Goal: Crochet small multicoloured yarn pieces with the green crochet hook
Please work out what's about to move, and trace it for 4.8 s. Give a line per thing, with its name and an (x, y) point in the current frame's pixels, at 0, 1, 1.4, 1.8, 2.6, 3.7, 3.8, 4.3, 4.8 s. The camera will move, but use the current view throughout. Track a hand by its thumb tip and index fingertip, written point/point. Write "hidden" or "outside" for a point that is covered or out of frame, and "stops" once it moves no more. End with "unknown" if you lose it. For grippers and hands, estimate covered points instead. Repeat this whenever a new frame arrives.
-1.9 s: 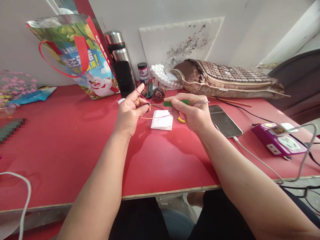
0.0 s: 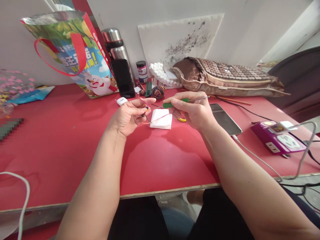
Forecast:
green crochet hook: (177, 103) (177, 102) (175, 99) (175, 99) (168, 102) (164, 110) (168, 103) (168, 101) (170, 101)
small multicoloured crochet piece: (146, 111) (151, 110) (151, 106) (152, 105) (157, 108) (152, 111) (154, 108) (157, 106) (159, 106)
left hand: (150, 110)/(153, 101) (156, 111)/(157, 98) (155, 103)/(154, 93) (156, 104)/(152, 91) (161, 106)/(160, 94) (159, 108)/(154, 93) (160, 105)/(155, 91) (158, 101)/(151, 83) (160, 101)/(153, 81)
right hand: (170, 101)/(166, 103) (172, 95)/(168, 100) (173, 92)/(168, 95) (173, 94)/(167, 96) (165, 94)/(160, 99) (155, 104)/(155, 110) (161, 97)/(160, 102) (166, 91)/(162, 96) (168, 90)/(165, 95)

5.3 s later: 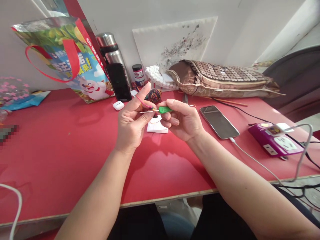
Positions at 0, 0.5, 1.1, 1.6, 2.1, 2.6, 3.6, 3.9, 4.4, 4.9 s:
green crochet hook: (167, 109) (169, 114) (171, 108) (173, 107) (175, 106) stops
small multicoloured crochet piece: (155, 113) (151, 115) (156, 114) (152, 112) (150, 112) (148, 111) (147, 112) (147, 110) (149, 111) (150, 112)
left hand: (157, 109)/(147, 84) (157, 110)/(151, 87) (158, 112)/(150, 90) (153, 109)/(146, 88) (153, 110)/(145, 89) (151, 109)/(144, 89) (151, 109)/(143, 89) (152, 109)/(146, 92) stops
right hand: (162, 99)/(160, 106) (154, 110)/(159, 114) (164, 100)/(164, 106) (167, 100)/(162, 103) (169, 99)/(165, 103) (169, 101)/(166, 104) (166, 100)/(166, 106) stops

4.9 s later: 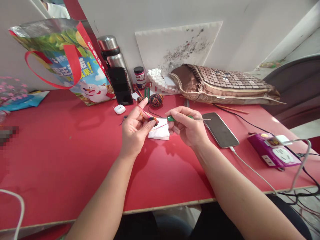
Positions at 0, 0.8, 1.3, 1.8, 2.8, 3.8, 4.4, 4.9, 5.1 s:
green crochet hook: (181, 119) (180, 119) (180, 119) (181, 119) (181, 119) (171, 119) (176, 121) (176, 120) (179, 117)
small multicoloured crochet piece: (154, 121) (153, 122) (155, 122) (155, 122) (156, 122) (156, 120) (158, 121) (161, 121) (165, 121)
left hand: (158, 120)/(149, 99) (156, 121)/(149, 98) (159, 121)/(153, 100) (156, 119)/(150, 99) (157, 119)/(152, 100) (157, 119)/(147, 98) (160, 120)/(142, 93) (166, 122)/(134, 93) (164, 120)/(139, 93)
right hand: (169, 112)/(169, 116) (170, 113)/(168, 117) (169, 112)/(169, 117) (171, 113)/(170, 116) (170, 112)/(170, 117) (166, 110)/(161, 114) (162, 114)/(158, 119) (165, 111)/(161, 115) (170, 103)/(166, 113)

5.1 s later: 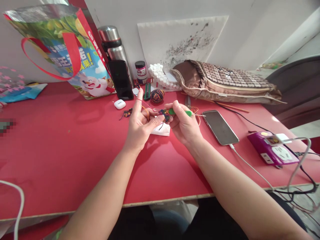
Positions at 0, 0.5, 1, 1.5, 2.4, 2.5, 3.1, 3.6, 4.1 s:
green crochet hook: (180, 113) (188, 109) (249, 132) (222, 131) (203, 125) (204, 125) (208, 126) (209, 127) (202, 128)
small multicoloured crochet piece: (166, 116) (173, 113) (212, 134) (197, 130) (181, 123) (183, 123) (185, 123) (187, 123) (182, 125)
left hand: (165, 115)/(140, 87) (135, 100)/(139, 108) (200, 131)/(189, 133) (193, 128)/(192, 126) (187, 127)/(175, 119) (188, 128)/(175, 120) (187, 128)/(176, 120) (190, 127)/(178, 116) (188, 127)/(181, 115)
right hand: (172, 98)/(167, 108) (179, 91)/(175, 102) (238, 106)/(212, 116) (217, 120)/(200, 122) (196, 118)/(184, 117) (198, 119)/(185, 118) (203, 116)/(191, 120) (204, 117)/(190, 115) (197, 116)/(184, 116)

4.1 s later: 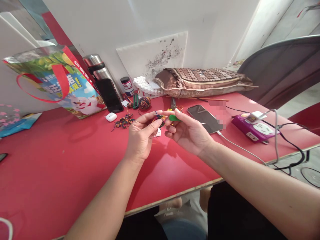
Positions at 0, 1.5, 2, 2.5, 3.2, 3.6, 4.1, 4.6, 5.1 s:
green crochet hook: (179, 119) (177, 131) (176, 123) (185, 124) (182, 125) (188, 123) (193, 120) (187, 123) (190, 122)
small multicoloured crochet piece: (162, 120) (162, 124) (163, 122) (165, 124) (167, 126) (168, 128) (169, 131) (167, 131) (168, 134)
left hand: (166, 121)/(161, 112) (170, 122)/(158, 111) (167, 123)/(159, 110) (172, 125)/(162, 111) (171, 127)/(164, 112) (175, 131)/(167, 112) (175, 132)/(170, 113) (176, 132)/(171, 114) (175, 134)/(174, 117)
right hand: (171, 109)/(163, 113) (168, 126)/(157, 123) (173, 114)/(166, 116) (174, 112)/(170, 121) (178, 103)/(171, 118) (185, 96)/(181, 121) (190, 92)/(183, 120) (179, 105)/(173, 124) (179, 105)/(178, 125)

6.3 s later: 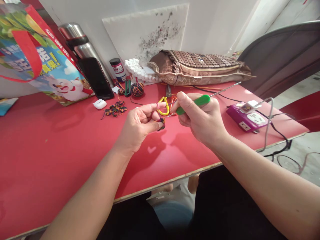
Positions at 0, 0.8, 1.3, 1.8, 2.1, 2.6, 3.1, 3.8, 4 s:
green crochet hook: (193, 105) (181, 122) (170, 129) (169, 131) (173, 130) (188, 117) (192, 108) (165, 105) (149, 102)
small multicoloured crochet piece: (162, 124) (155, 118) (152, 117) (151, 115) (152, 113) (155, 114) (158, 118) (150, 110) (138, 107)
left hand: (170, 124)/(170, 106) (164, 118)/(157, 102) (158, 114)/(155, 102) (160, 111)/(153, 95) (155, 113)/(154, 95) (158, 116)/(159, 97) (164, 116)/(161, 99) (153, 110)/(145, 94) (141, 105)/(135, 92)
right hand: (174, 90)/(180, 112) (163, 122)/(155, 118) (155, 125)/(146, 113) (156, 123)/(150, 111) (159, 124)/(149, 116) (167, 114)/(161, 121) (175, 105)/(172, 113) (159, 95)/(153, 101) (140, 93)/(139, 100)

